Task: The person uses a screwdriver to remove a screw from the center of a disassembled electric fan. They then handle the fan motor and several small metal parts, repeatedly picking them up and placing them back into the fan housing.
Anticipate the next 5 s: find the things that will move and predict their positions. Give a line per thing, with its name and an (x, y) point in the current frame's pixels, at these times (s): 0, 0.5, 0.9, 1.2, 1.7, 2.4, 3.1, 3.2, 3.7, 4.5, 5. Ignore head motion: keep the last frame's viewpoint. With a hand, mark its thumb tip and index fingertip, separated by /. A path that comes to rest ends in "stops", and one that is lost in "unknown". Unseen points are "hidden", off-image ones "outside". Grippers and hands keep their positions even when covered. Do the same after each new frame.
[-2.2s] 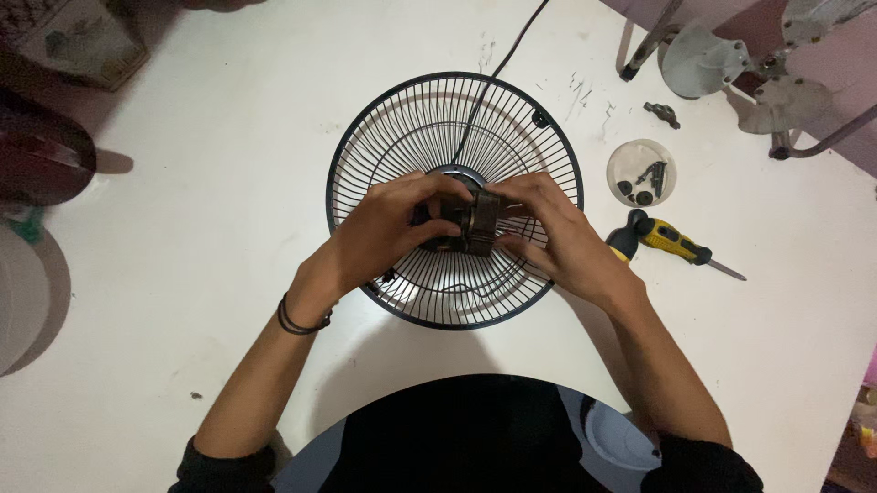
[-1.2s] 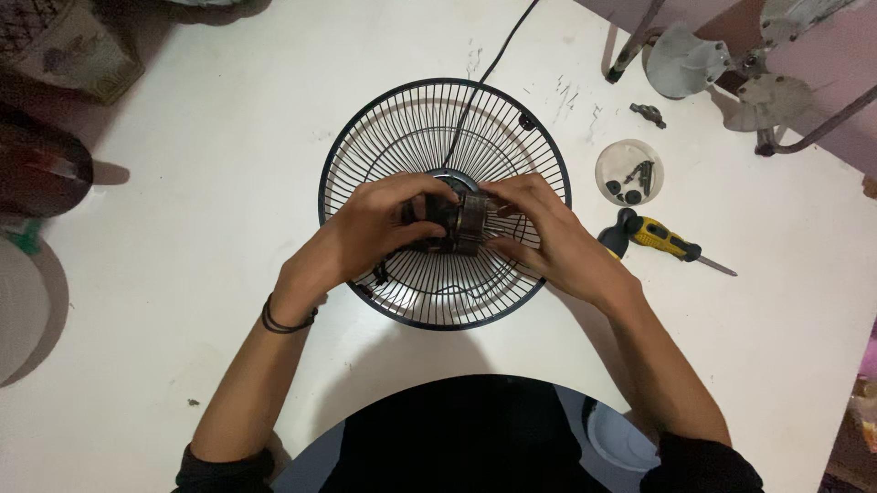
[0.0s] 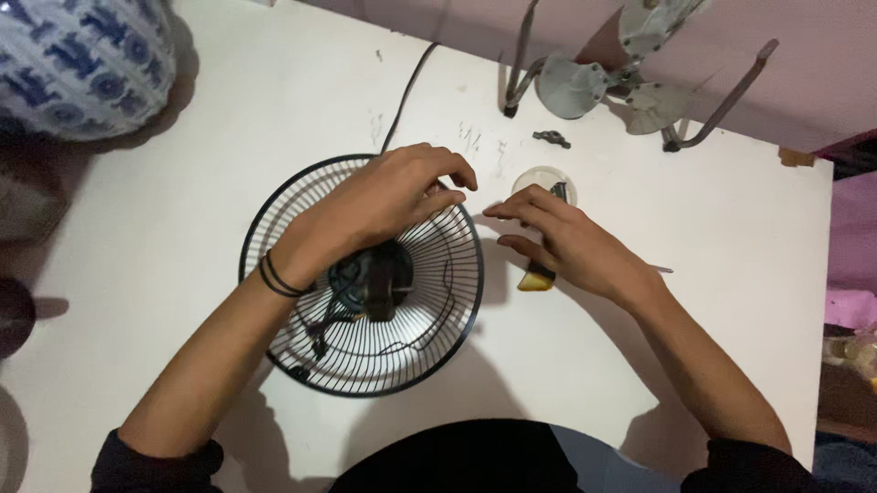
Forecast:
small metal bearing bracket: (552, 138) (552, 138) (540, 139) (536, 144) (528, 148) (529, 150) (512, 193) (504, 201) (482, 225) (465, 251) (453, 261)
left hand: (464, 201)/(466, 185) (503, 136)/(520, 136) (514, 133)/(538, 111) (513, 135)/(535, 99) (516, 119)/(538, 92) (530, 98)/(543, 82) (526, 145)/(529, 137) (515, 158)/(523, 147) (492, 208)/(486, 192) (465, 246)/(457, 234) (445, 261)/(445, 238)
right hand: (503, 249)/(484, 213) (566, 159)/(562, 149) (571, 126)/(566, 112) (565, 121)/(562, 104) (562, 121)/(560, 105) (565, 120)/(560, 102) (551, 186)/(549, 161) (546, 197)/(541, 172) (512, 244)/(505, 211) (482, 277)/(477, 247) (465, 287)/(462, 257)

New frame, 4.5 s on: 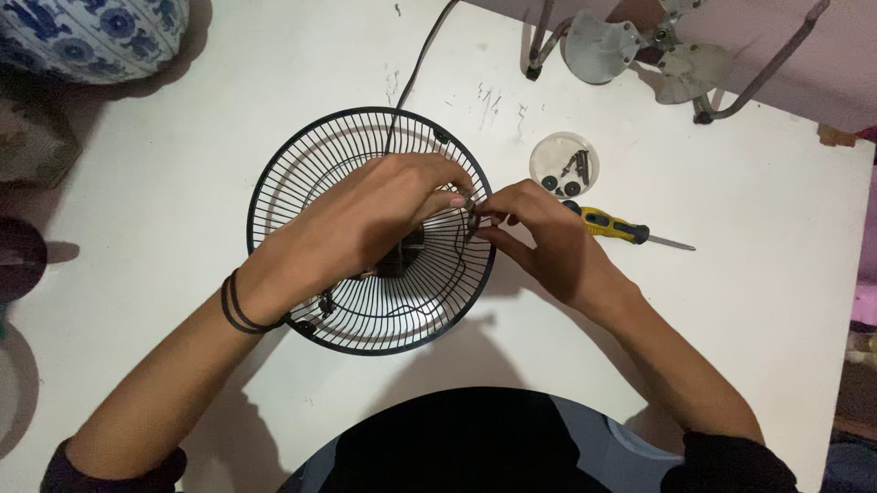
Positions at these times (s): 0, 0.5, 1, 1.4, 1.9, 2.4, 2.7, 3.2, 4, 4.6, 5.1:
small metal bearing bracket: (471, 216) (455, 228) (439, 241) (423, 250) (424, 253) (422, 252) (423, 256) (425, 258) (416, 259) stops
left hand: (465, 198)/(459, 188) (443, 214)/(446, 192) (361, 225)/(368, 191) (329, 260)/(332, 230) (348, 269)/(349, 242) (350, 268)/(354, 238) (350, 268)/(353, 238) (350, 267)/(356, 230) stops
right hand: (484, 238)/(481, 206) (466, 248)/(465, 217) (446, 259)/(447, 234) (430, 267)/(432, 236) (427, 274)/(429, 243) (426, 271)/(429, 241) (427, 275)/(429, 244) (427, 278)/(430, 248) (417, 279)/(420, 251) stops

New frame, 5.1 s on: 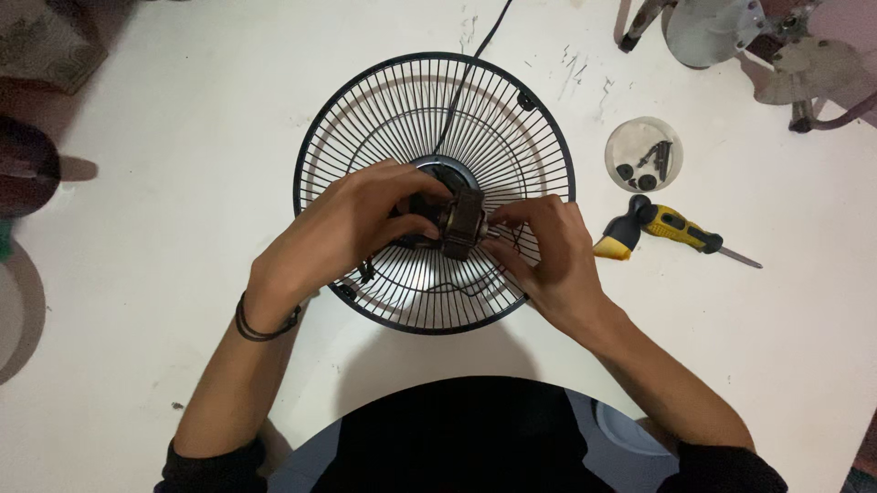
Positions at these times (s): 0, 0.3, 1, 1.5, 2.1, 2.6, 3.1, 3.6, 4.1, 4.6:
left hand: (434, 231)/(443, 194) (435, 232)/(445, 194) (433, 243)/(444, 194) (438, 241)/(446, 196) (436, 240)/(443, 195) (432, 242)/(441, 192) (455, 223)/(468, 168) (592, 176)/(585, 148) (651, 125)/(645, 127) (651, 133)/(651, 133)
right hand: (486, 247)/(500, 217) (487, 247)/(498, 217) (478, 259)/(502, 210) (479, 254)/(499, 214) (481, 257)/(498, 215) (482, 257)/(499, 215) (515, 244)/(532, 211) (645, 218)/(647, 196) (715, 160)/(705, 139) (679, 144)/(680, 136)

